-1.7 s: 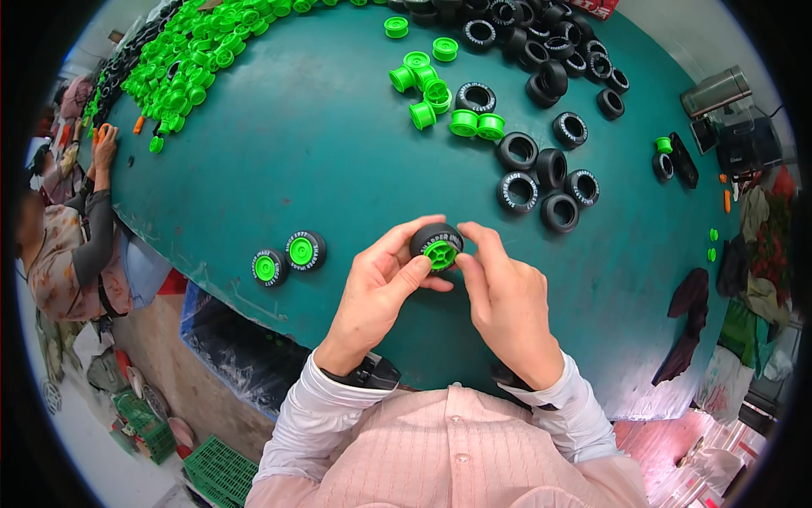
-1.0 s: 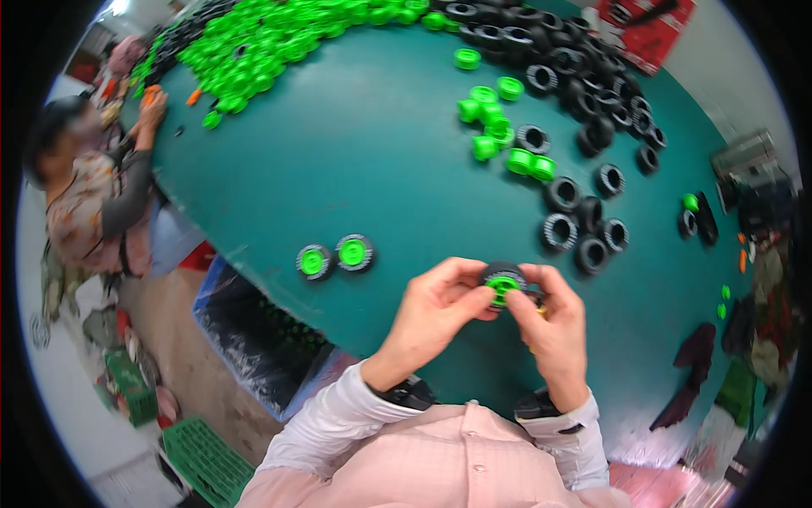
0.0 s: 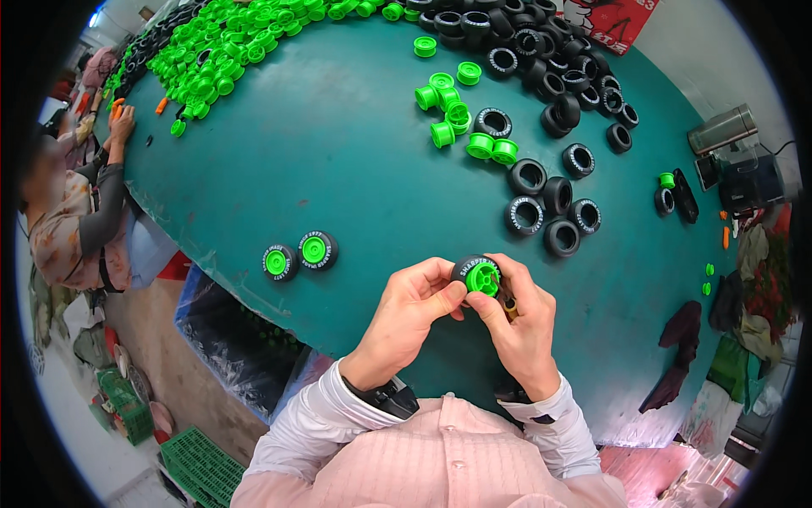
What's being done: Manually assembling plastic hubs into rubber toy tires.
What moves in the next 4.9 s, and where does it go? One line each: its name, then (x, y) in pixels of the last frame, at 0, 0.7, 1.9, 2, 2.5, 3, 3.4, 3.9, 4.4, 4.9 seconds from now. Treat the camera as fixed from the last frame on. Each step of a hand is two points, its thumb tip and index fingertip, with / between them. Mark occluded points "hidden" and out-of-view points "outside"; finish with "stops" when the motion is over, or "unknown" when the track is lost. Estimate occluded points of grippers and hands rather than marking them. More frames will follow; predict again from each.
green plastic wheel hub: (482, 279) (486, 280) (475, 293) (472, 290) (490, 272) (491, 264) (504, 255) (501, 270) (497, 269) (471, 286)
small yellow-handled screwdriver: (509, 305) hidden hidden hidden hidden hidden hidden hidden hidden (526, 299)
left hand: (465, 283)/(473, 280) (473, 294)/(474, 294) (466, 276)/(468, 282) (462, 272)/(465, 282) (466, 251)/(482, 277) (466, 250)/(484, 268) (488, 295)/(480, 267) (475, 286)/(478, 274) (478, 267)/(475, 237) (460, 264)/(470, 251)
right hand: (464, 297)/(488, 258) (490, 281)/(488, 260) (455, 307)/(489, 265) (458, 304)/(489, 262) (479, 278)/(502, 251) (499, 261)/(495, 254) (506, 257)/(504, 254) (515, 261)/(499, 254) (480, 278)/(510, 244) (472, 296)/(496, 270)

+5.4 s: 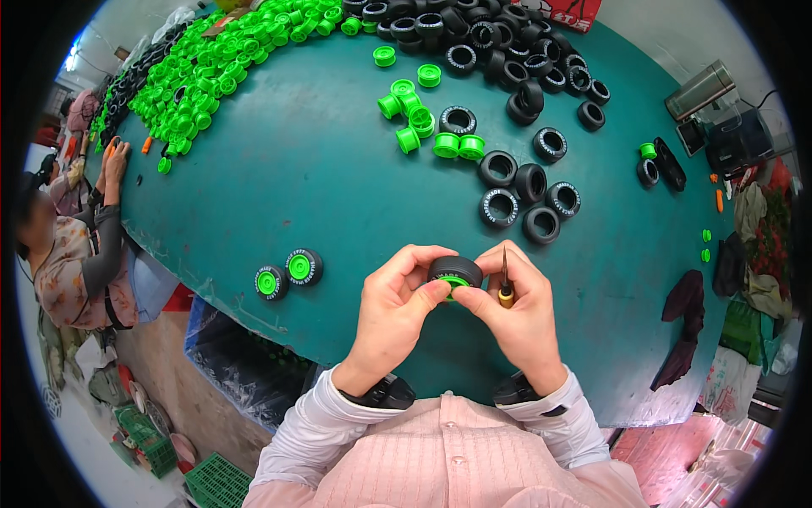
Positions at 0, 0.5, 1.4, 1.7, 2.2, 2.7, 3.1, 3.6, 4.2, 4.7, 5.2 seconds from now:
black rubber toy tire: (455, 273) (450, 265) (468, 260) (469, 267) (470, 260) (475, 271) (472, 272) (483, 268) (456, 277) (451, 279) (462, 281)
green plastic wheel hub: (452, 286) (448, 275) (479, 258) (476, 261) (470, 265) (470, 257) (467, 256) (490, 252) (468, 286) (464, 291) (475, 291)
small yellow-handled screwdriver: (505, 290) (496, 298) (515, 278) (509, 305) (506, 288) (507, 287) (503, 291) (518, 296) (511, 309) (471, 313) (479, 323)
left hand: (446, 283)/(451, 256) (445, 264)/(444, 245) (453, 283)/(454, 262) (462, 282)/(456, 247) (458, 274)/(456, 251) (459, 289)/(454, 265) (446, 288)/(448, 262) (459, 289)/(455, 250) (451, 288)/(453, 276) (447, 284)/(451, 286) (455, 283)/(462, 293)
right hand: (457, 294)/(474, 275) (457, 279)/(474, 265) (473, 275)/(484, 242) (492, 269)/(475, 262) (469, 271)/(475, 253) (469, 275)/(485, 256) (469, 274)/(486, 253) (479, 274)/(504, 252) (458, 304)/(481, 265) (447, 314)/(472, 269) (456, 300)/(479, 270)

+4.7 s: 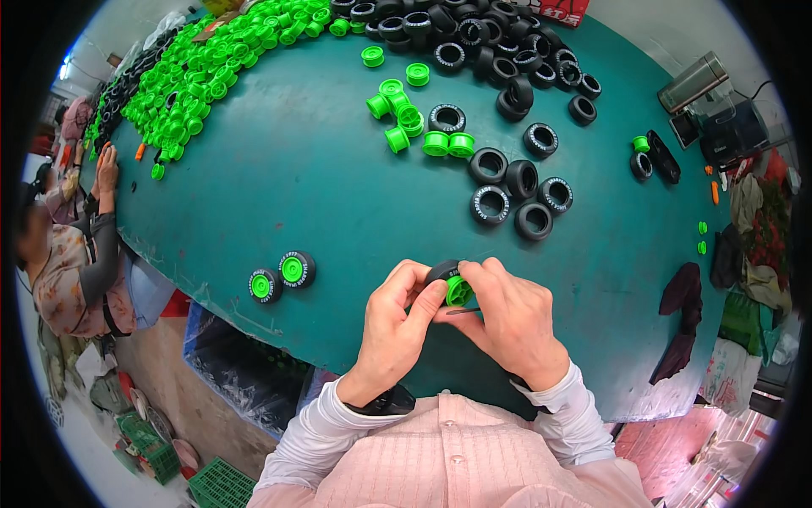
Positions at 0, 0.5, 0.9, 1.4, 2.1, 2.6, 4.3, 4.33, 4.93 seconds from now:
black rubber toy tire: (444, 278) (455, 280) (445, 276) (457, 273) (453, 281) (415, 266) (444, 283) (445, 283) (446, 272)
green plastic wheel hub: (457, 290) (469, 289) (452, 290) (466, 282) (502, 253) (502, 259) (456, 286) (454, 286) (439, 285)
small yellow-handled screwdriver: (464, 311) (473, 322) (451, 315) (469, 309) (505, 298) hidden (500, 302) (499, 302) (506, 297)
left hand: (440, 283)/(444, 285) (448, 281)/(456, 291) (433, 276)/(435, 280) (443, 262)/(458, 280) (431, 273)/(448, 265) (418, 282)/(393, 239) (468, 298)/(459, 257) (465, 297)/(457, 256) (439, 281)/(440, 246)
right hand: (440, 313)/(465, 267) (449, 299)/(471, 268) (440, 304)/(460, 271) (458, 283)/(475, 256) (457, 295)/(469, 260) (496, 276)/(512, 244) (463, 302)/(464, 261) (461, 301)/(464, 260) (453, 297)/(472, 267)

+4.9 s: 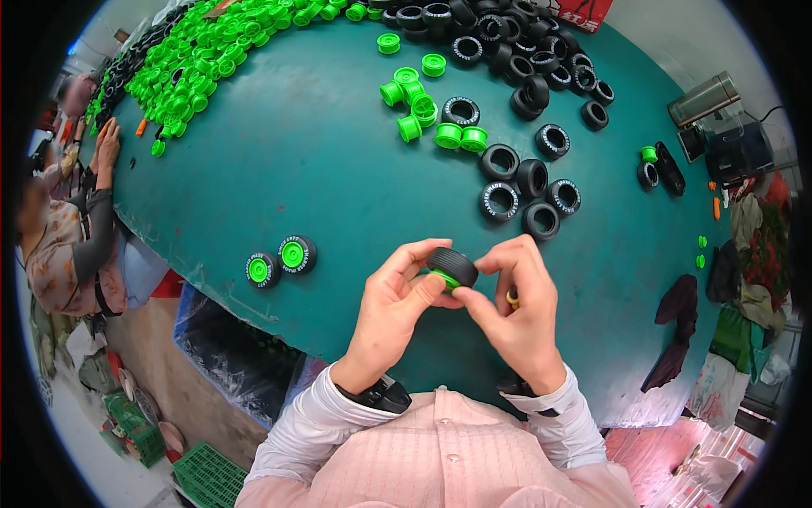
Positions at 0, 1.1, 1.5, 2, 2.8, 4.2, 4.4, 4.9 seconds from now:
small yellow-handled screwdriver: (511, 296) (489, 288) (497, 279) (503, 292) (500, 293) (509, 277) (505, 283) (504, 287)
left hand: (445, 275)/(447, 239) (448, 282)/(443, 260) (449, 284)/(446, 262) (450, 276)/(452, 259) (441, 271)/(447, 254) (443, 266)/(451, 255) (443, 255)/(451, 244) (448, 263)/(460, 253)
right hand: (458, 293)/(479, 263) (449, 271)/(461, 260) (454, 269)/(462, 264) (462, 282)/(469, 269) (454, 284)/(469, 270) (465, 280)/(472, 273) stops

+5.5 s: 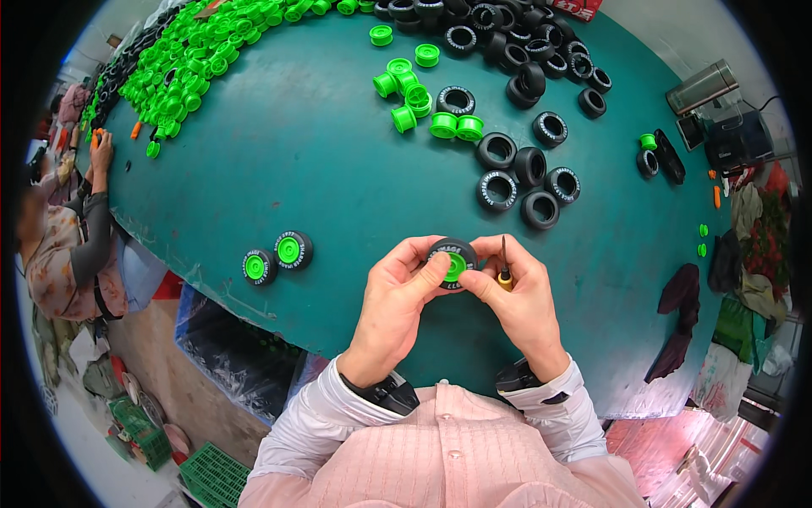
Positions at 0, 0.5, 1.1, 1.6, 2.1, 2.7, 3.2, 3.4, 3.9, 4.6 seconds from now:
black rubber toy tire: (452, 263) (461, 269) (446, 254) (412, 251) (415, 252) (419, 255) (419, 258) (423, 259) (424, 254) (424, 247)
green plastic wheel hub: (452, 267) (462, 272) (447, 243) (412, 256) (418, 260) (423, 267) (422, 269) (426, 269) (424, 262) (429, 254)
small yellow-handled screwdriver: (505, 274) (509, 284) (512, 278) (463, 262) (445, 265) (473, 321) (445, 268) (448, 265) (440, 258) hidden
left hand: (438, 250)/(451, 243) (443, 266)/(456, 257) (421, 255)/(442, 223) (412, 245)/(423, 217) (428, 255)/(426, 219) (433, 264)/(428, 224) (438, 266)/(432, 232) (435, 266)/(441, 231) (433, 259)/(441, 219) (434, 257)/(428, 218)
right hand: (463, 270)/(467, 255) (478, 268)/(475, 261) (459, 282)/(477, 236) (466, 270)/(464, 262) (446, 274)/(443, 278) (458, 272)/(436, 295) (451, 268)/(445, 287) (451, 269)/(445, 292) (445, 269)/(455, 270) (462, 270)/(458, 251)

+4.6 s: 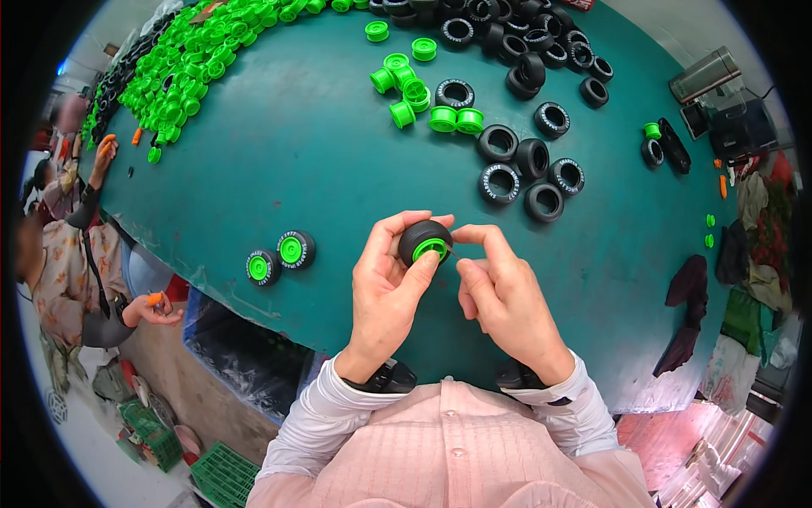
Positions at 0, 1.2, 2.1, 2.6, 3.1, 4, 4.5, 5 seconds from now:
black rubber toy tire: (425, 243) (431, 245) (430, 242) (435, 235) (434, 235) (422, 222) (428, 222) (436, 230)
green plastic wheel hub: (430, 250) (435, 253) (436, 248) (440, 241) (438, 239) (431, 229) (435, 230) (440, 234)
small yellow-handled screwdriver: hidden (457, 253) hidden hidden hidden (449, 225) (459, 223) (470, 221)
left hand: (436, 253)/(428, 214) (441, 251)/(437, 213) (437, 250)/(431, 214) (443, 249)/(437, 207) (442, 242)/(449, 207) (439, 234)/(426, 186) (439, 236)/(431, 185) (445, 243)/(439, 198)
right hand: (464, 265)/(460, 246) (464, 260)/(462, 237) (459, 254)/(457, 228) (462, 248)/(462, 223) (465, 235)/(458, 211) (457, 235)/(458, 207) (456, 237)/(458, 204) (480, 231)/(477, 200)

